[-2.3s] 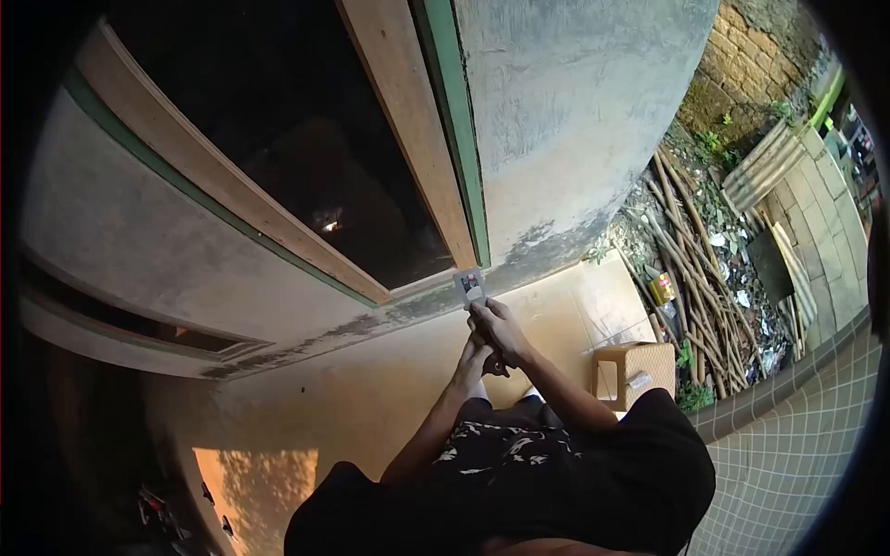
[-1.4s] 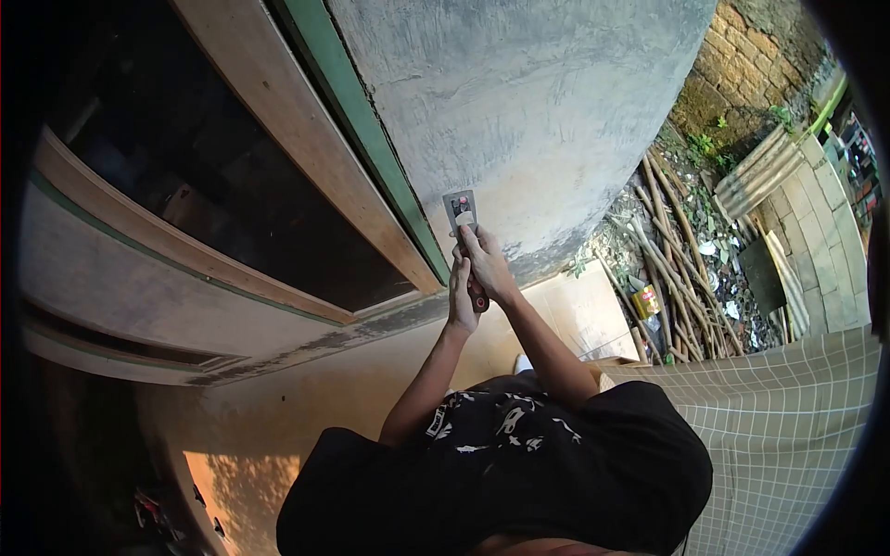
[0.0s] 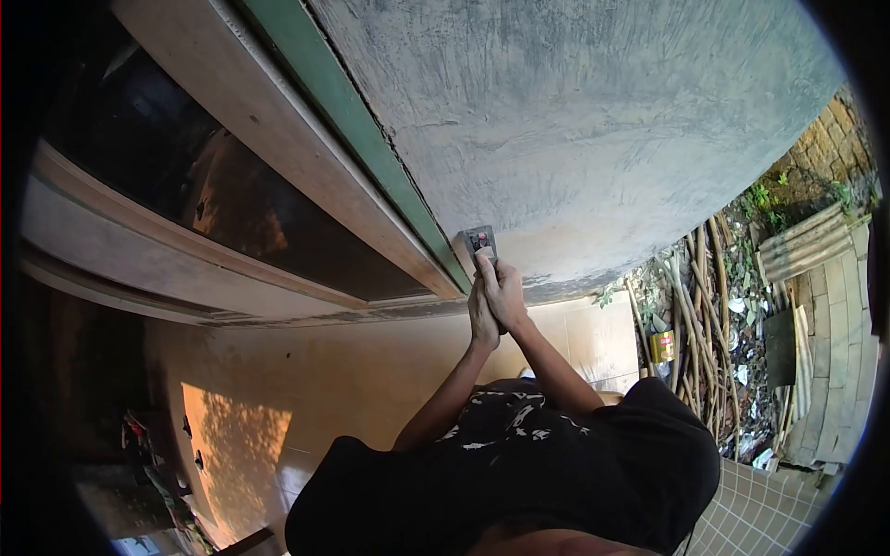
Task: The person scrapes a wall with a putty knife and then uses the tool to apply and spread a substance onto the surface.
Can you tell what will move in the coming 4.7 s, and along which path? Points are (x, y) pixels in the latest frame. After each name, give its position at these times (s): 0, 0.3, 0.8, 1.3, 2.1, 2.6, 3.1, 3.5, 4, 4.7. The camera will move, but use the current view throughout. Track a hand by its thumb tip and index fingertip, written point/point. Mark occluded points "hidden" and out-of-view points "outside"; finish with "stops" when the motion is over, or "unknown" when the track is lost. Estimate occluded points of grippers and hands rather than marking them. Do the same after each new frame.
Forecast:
metal putty knife with red and black handle: (485, 263) (494, 260) (490, 242) (492, 248) (495, 269) (489, 267) (474, 256) (472, 266) (465, 254) (470, 256)
left hand: (479, 280)/(494, 269) (487, 273)/(499, 262) (482, 256)/(500, 254) (484, 266)/(501, 258) (484, 280)/(494, 268) (477, 282)/(486, 268) (466, 271)/(477, 258) (461, 279)/(474, 268) stops
right hand: (482, 258)/(479, 268) (489, 252)/(487, 270) (484, 236)/(481, 254) (489, 243)/(485, 264) (489, 259)/(485, 282) (483, 258)/(480, 282) (470, 245)/(469, 272) (465, 257)/(467, 284) (459, 247)/(461, 273) unknown

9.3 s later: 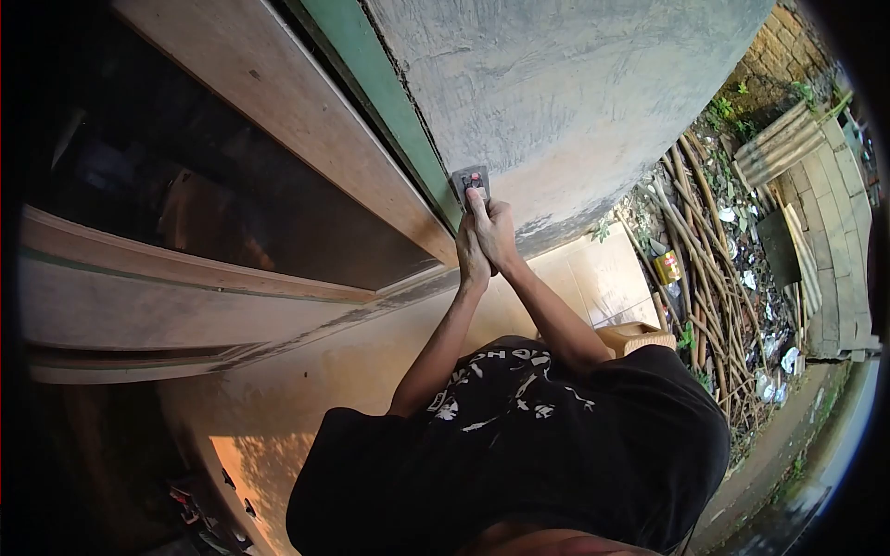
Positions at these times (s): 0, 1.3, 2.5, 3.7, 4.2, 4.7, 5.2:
metal putty knife with red and black handle: (478, 203) (476, 199) (506, 270) (581, 239) (599, 198) (590, 187) (592, 184)
left hand: (469, 214)/(483, 209) (469, 213)/(479, 205) (523, 307)/(529, 298) (560, 243)/(571, 248) (584, 195)/(602, 205) (585, 205)/(594, 199) (588, 206)/(593, 194)
right hand: (470, 194)/(474, 222) (470, 189)/(475, 220) (500, 278)/(501, 260) (589, 247)/(572, 262) (615, 199)/(604, 227) (598, 187)/(580, 200) (598, 181)/(587, 207)

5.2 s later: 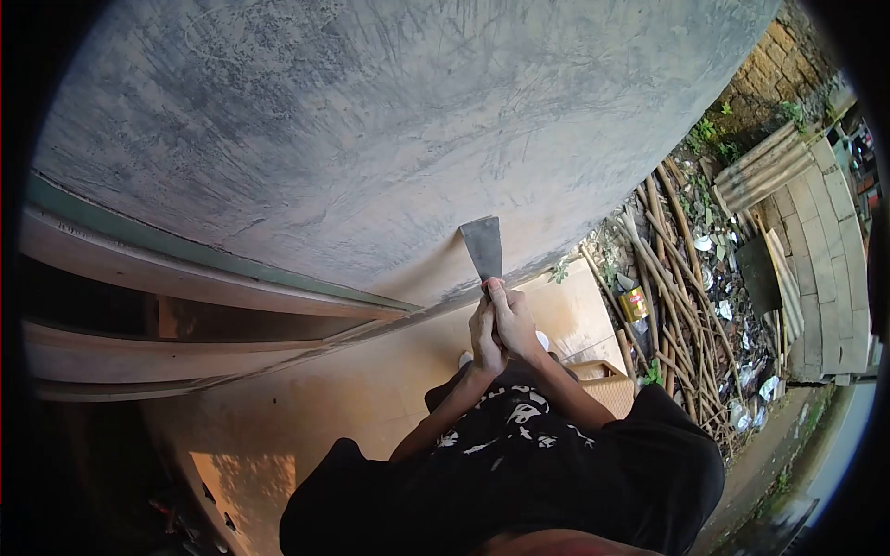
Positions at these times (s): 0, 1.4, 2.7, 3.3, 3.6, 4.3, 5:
right hand: (494, 280)/(484, 305) (498, 284)/(494, 307) (501, 281)/(500, 309) (501, 282)/(491, 299) (499, 282)/(488, 298) (499, 281)/(498, 305) (504, 268)/(500, 295)

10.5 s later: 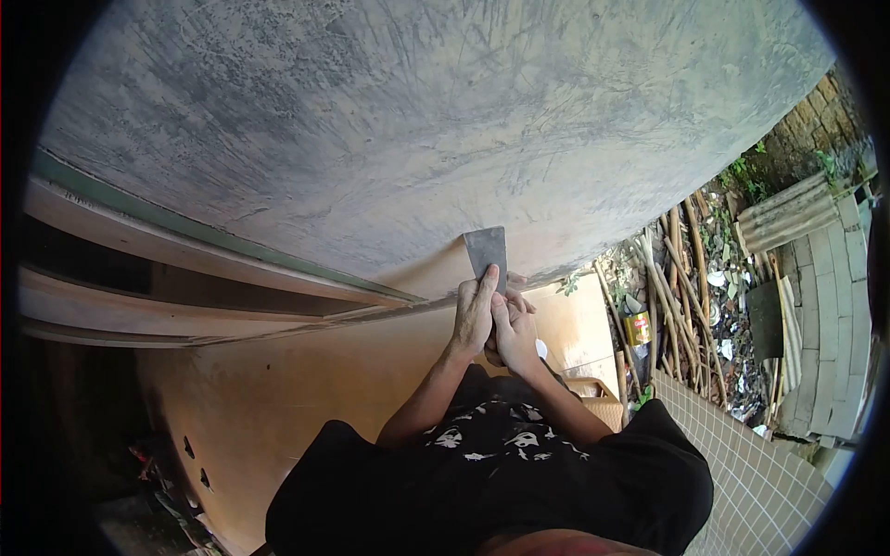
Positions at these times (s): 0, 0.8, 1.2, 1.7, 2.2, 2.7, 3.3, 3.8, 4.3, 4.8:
metal putty knife with red and black handle: (495, 292) (494, 288) (485, 288) (483, 290) (477, 280) (484, 279) (491, 252) (519, 289) (511, 276) (509, 287)
left hand: (490, 263)/(519, 282) (486, 250)/(512, 279) (480, 253)/(503, 280) (481, 254)/(503, 288) (474, 247)/(499, 275) (481, 242)/(509, 276) (483, 204)/(524, 251) (519, 315)/(517, 280) (493, 299)/(507, 273) (500, 303)/(521, 310)
right hand: (495, 296)/(487, 301) (495, 288)/(482, 311) (489, 289)/(473, 309) (483, 298)/(470, 309) (476, 286)/(466, 299) (481, 284)/(467, 293) (489, 260)/(473, 274) (522, 279)/(512, 295) (507, 249)/(501, 269) (503, 261)/(499, 286)

